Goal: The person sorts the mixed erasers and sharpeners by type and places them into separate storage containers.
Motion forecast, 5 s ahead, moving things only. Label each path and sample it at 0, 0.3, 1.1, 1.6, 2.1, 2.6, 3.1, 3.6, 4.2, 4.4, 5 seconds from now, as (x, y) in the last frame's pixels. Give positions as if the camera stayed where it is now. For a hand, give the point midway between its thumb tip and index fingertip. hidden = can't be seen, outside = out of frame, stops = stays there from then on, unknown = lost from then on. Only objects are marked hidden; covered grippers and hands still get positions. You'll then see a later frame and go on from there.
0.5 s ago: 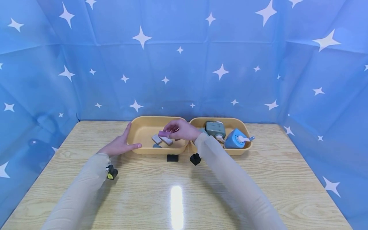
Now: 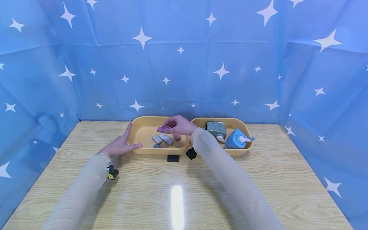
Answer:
purple eraser: (163, 130) (161, 127) (171, 131) stops
right hand: (168, 130) (167, 127) (168, 126) (167, 131) (166, 137) (166, 142) (168, 146) (174, 152) (183, 160) (184, 162) (181, 162)

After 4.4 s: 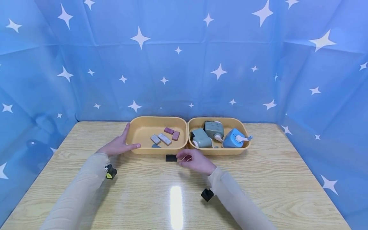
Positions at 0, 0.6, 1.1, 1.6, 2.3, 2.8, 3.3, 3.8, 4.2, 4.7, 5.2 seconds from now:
black eraser: (171, 158) (169, 158) (165, 160) (165, 160) (163, 166) (165, 168) (166, 167) (165, 167) (163, 166) (160, 164) (156, 161)
right hand: (182, 161) (179, 162) (174, 165) (170, 164) (166, 168) (168, 170) (169, 168) (169, 167) (167, 167) (163, 165) (159, 162)

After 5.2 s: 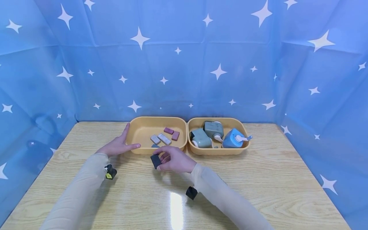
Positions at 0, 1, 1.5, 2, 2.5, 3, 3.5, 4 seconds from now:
black eraser: (156, 161) (158, 152) (159, 146) (158, 139) (158, 129) (159, 124) (157, 120) (149, 125)
right hand: (159, 162) (161, 154) (162, 147) (162, 140) (162, 130) (163, 124) (161, 120) (153, 125)

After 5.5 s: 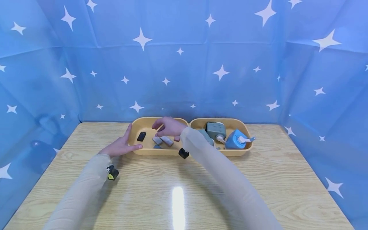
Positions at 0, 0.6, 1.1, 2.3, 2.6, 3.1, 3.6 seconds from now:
right hand: (158, 133) (160, 138) (165, 143) (178, 154) (181, 157) (186, 157) (198, 156)

